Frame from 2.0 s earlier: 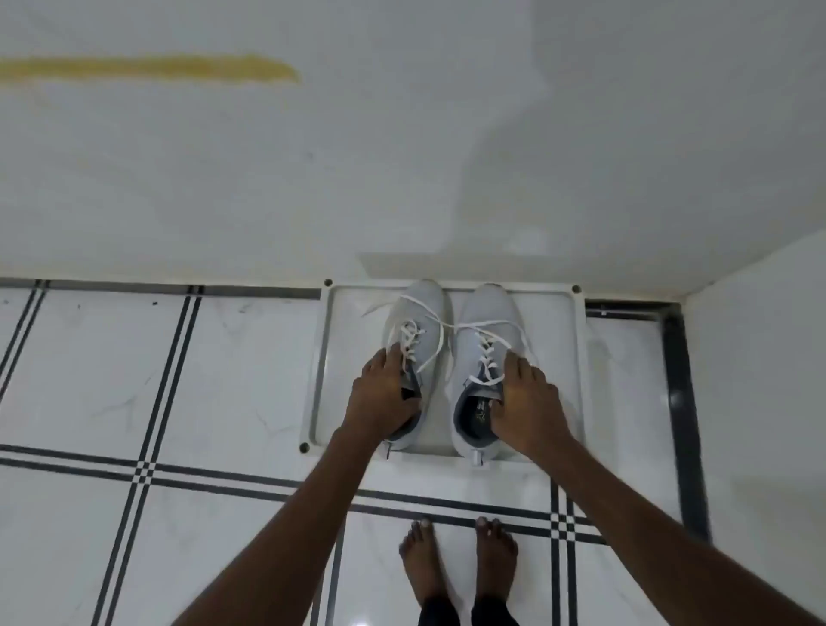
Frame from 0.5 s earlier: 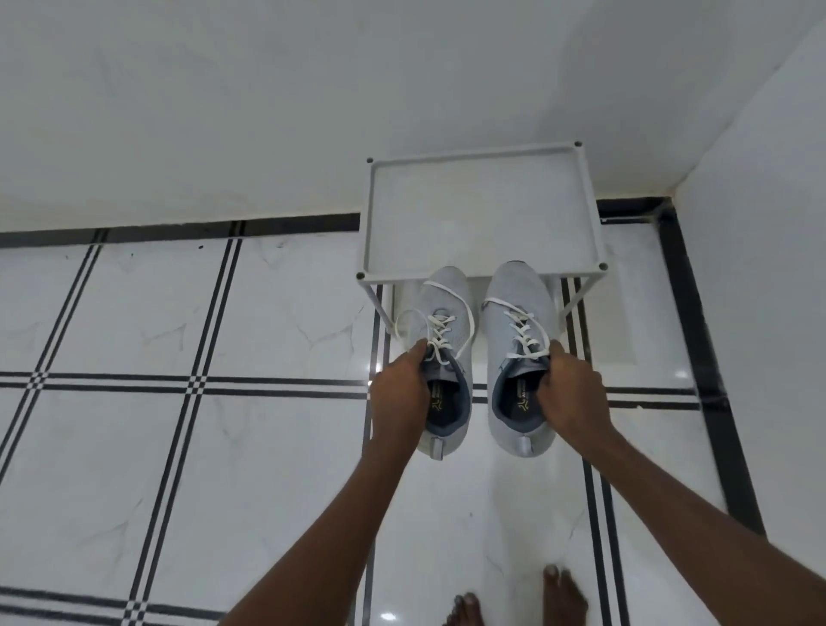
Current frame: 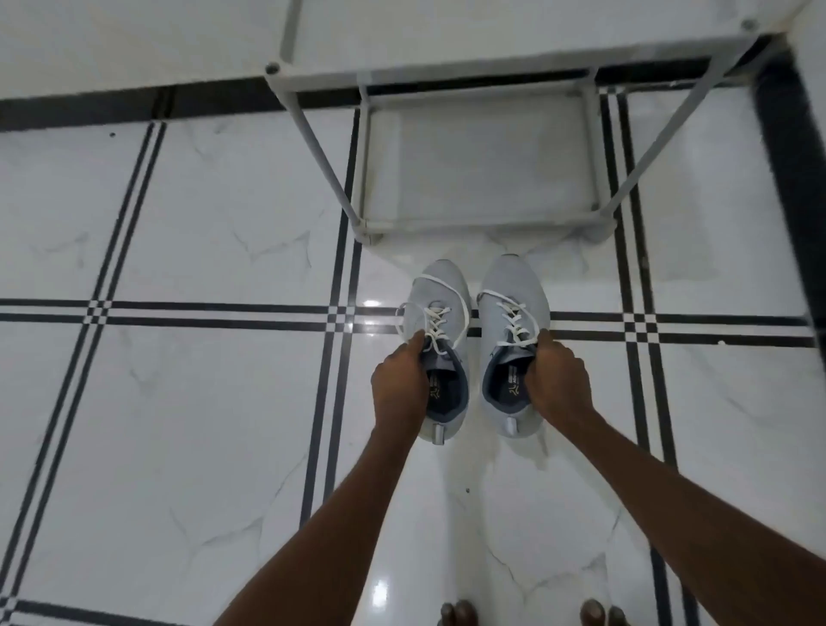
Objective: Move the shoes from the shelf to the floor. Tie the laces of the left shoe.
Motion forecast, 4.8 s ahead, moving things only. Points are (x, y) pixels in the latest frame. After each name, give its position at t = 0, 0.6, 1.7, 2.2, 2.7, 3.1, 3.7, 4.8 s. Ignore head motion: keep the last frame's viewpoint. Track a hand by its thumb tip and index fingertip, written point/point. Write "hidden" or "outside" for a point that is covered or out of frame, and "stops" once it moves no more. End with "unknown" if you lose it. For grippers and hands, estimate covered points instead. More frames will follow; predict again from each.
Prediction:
grey left sneaker with white laces: (439, 348) (415, 353) (416, 358) (416, 363) (413, 366) (412, 366) (412, 368) (414, 361)
left hand: (419, 353)/(424, 332) (406, 351)/(398, 338) (395, 363)/(387, 363) (378, 373)/(372, 378) (365, 318)/(370, 315) (420, 322)/(423, 318) (409, 334)/(410, 340) (359, 343)/(359, 347)
right hand: (542, 364)/(542, 347) (463, 348)/(456, 304) (422, 348)/(439, 362) (456, 350)/(467, 358) (443, 319)/(445, 321) (424, 296)/(413, 300) (412, 323)/(403, 325) (446, 323)/(453, 327)

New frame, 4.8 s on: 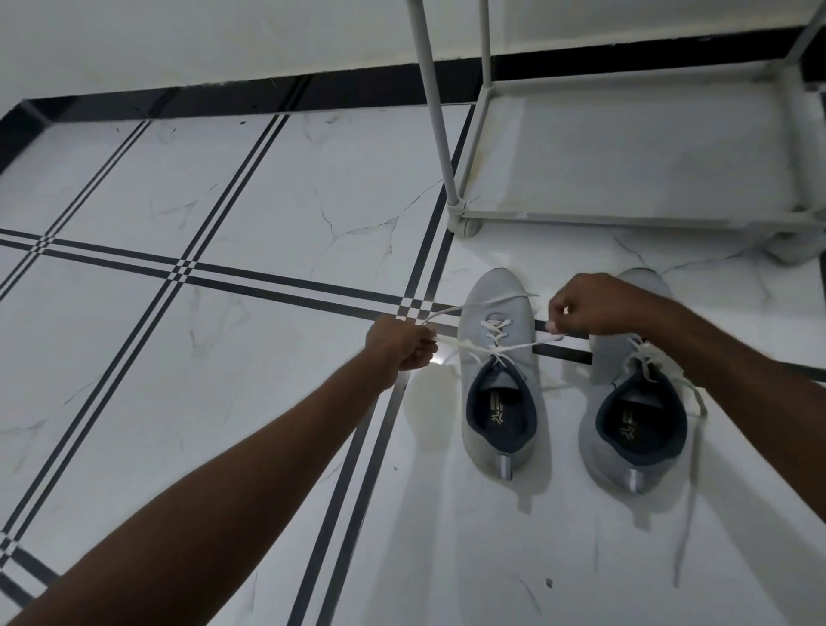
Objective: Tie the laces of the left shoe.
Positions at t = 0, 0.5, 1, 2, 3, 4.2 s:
left hand: (432, 335)/(431, 340) (484, 349)/(477, 344) (460, 368)/(464, 365) (452, 315)/(455, 335) (495, 327)/(506, 336) (457, 336)/(452, 341)
right hand: (553, 329)/(564, 335) (520, 339)/(513, 347) (544, 358)/(556, 371) (529, 335)/(530, 351) (505, 334)/(494, 320) (523, 348)/(534, 355)

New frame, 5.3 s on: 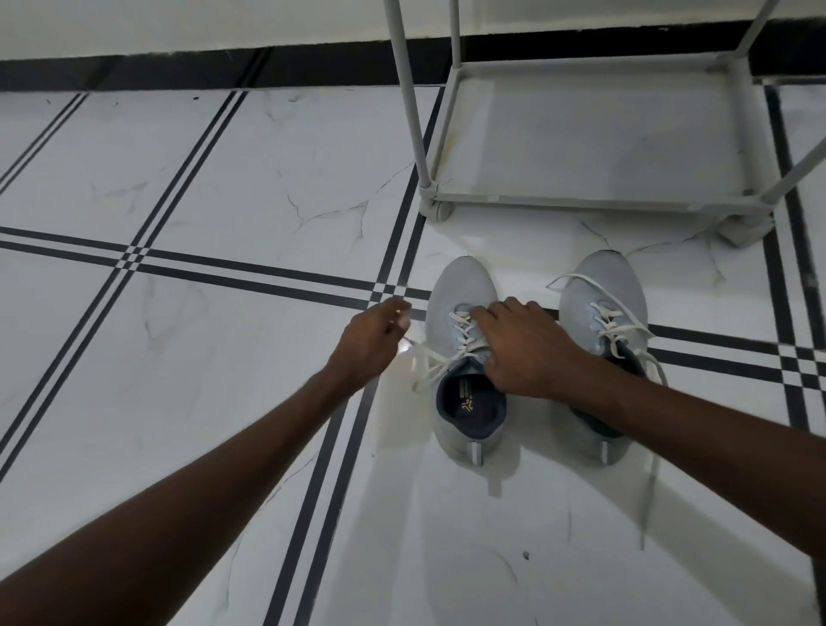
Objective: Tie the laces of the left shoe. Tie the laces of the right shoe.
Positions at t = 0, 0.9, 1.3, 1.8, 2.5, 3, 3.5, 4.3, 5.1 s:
grey right sneaker with white laces: (603, 352) (603, 352) (606, 356) (608, 358) (609, 359) (601, 374) (625, 374) (617, 374) (610, 372)
left hand: (407, 317)/(408, 306) (454, 374)/(446, 367) (553, 329)/(544, 313) (591, 323)/(596, 315) (583, 340)/(566, 350) (539, 360)/(539, 368) (620, 291)/(628, 279) (649, 326)/(638, 337) (566, 306)/(569, 317)
right hand: (491, 356)/(480, 319) (486, 370)/(490, 367) (618, 316)/(614, 292) (658, 374)/(651, 364) (645, 359)/(663, 386) (668, 366)/(696, 389) (699, 292)/(710, 302) (670, 277)/(655, 255) (677, 312)/(673, 308)

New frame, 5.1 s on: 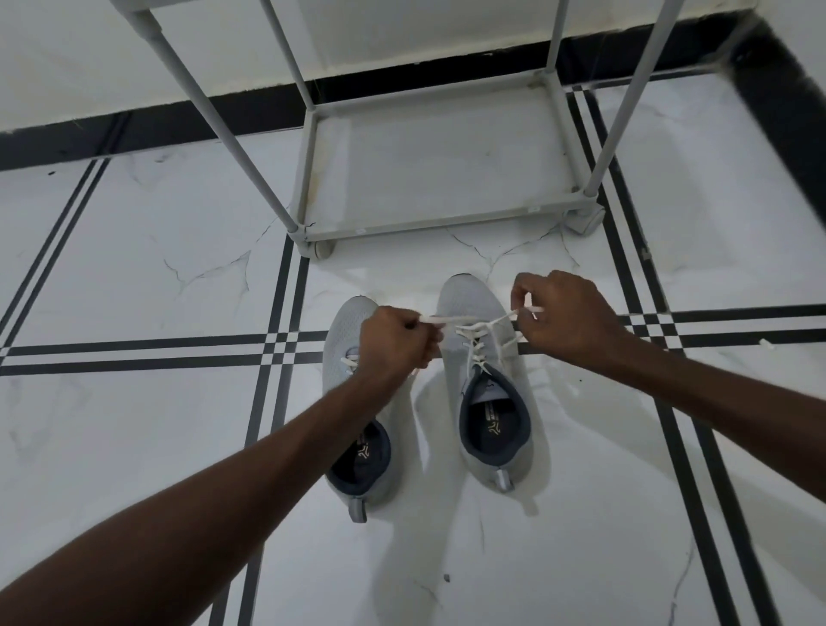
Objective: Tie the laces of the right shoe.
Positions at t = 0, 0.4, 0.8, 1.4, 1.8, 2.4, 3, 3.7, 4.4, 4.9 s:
left hand: (431, 326)/(437, 336) (366, 345)/(371, 361) (473, 374)/(461, 367) (434, 390)/(449, 392) (425, 396)/(435, 401) (464, 326)/(475, 325) (474, 349)/(482, 329) (488, 343)/(497, 353) (484, 348)/(472, 348) (453, 376)/(461, 360)
right hand: (522, 313)/(518, 310) (563, 337)/(574, 339) (502, 365)/(500, 364) (515, 367)/(533, 388) (531, 366)/(552, 383) (509, 349)/(502, 355) (498, 350)/(478, 327) (489, 356)/(485, 343) (499, 349)/(485, 349) (528, 357)/(524, 349)

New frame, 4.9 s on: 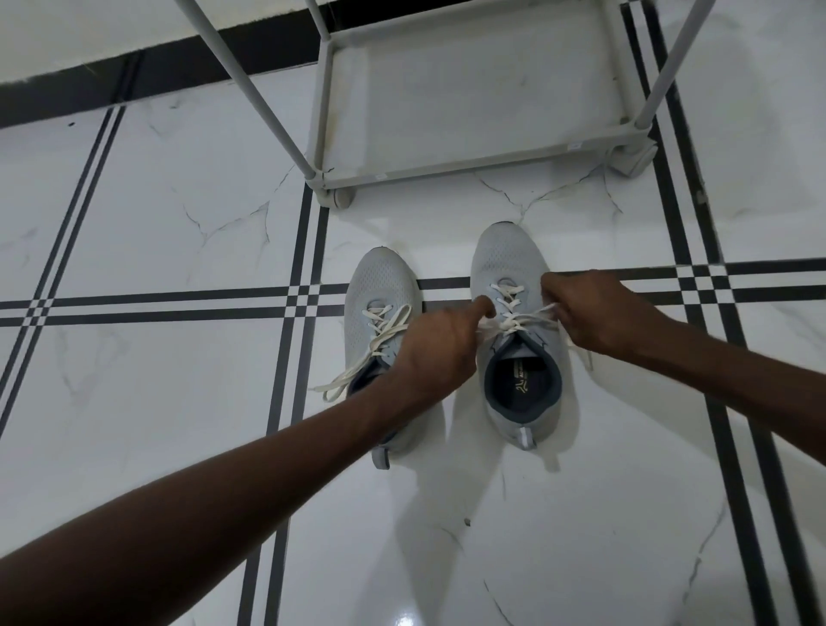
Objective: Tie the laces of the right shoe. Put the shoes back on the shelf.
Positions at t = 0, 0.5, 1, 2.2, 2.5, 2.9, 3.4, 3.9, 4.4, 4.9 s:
grey left sneaker with white laces: (381, 351) (381, 351) (381, 351) (381, 351) (381, 351) (385, 356) (401, 339) hidden hidden outside
grey right sneaker with white laces: (516, 334) (516, 335) (518, 340) (510, 349) (510, 351) (512, 353) (488, 334) outside hidden outside
left hand: (478, 330)/(486, 313) (442, 344)/(444, 355) (434, 366)/(441, 378) (485, 354)/(476, 351) (442, 315)/(430, 300) (383, 405)/(363, 386) (385, 396)/(375, 388) unknown
right hand: (559, 311)/(555, 302) (569, 312)/(579, 331) (575, 315)/(582, 328) (536, 344)/(534, 342) (513, 341)/(536, 289) (523, 404)/(550, 394) (525, 378)/(542, 372) unknown

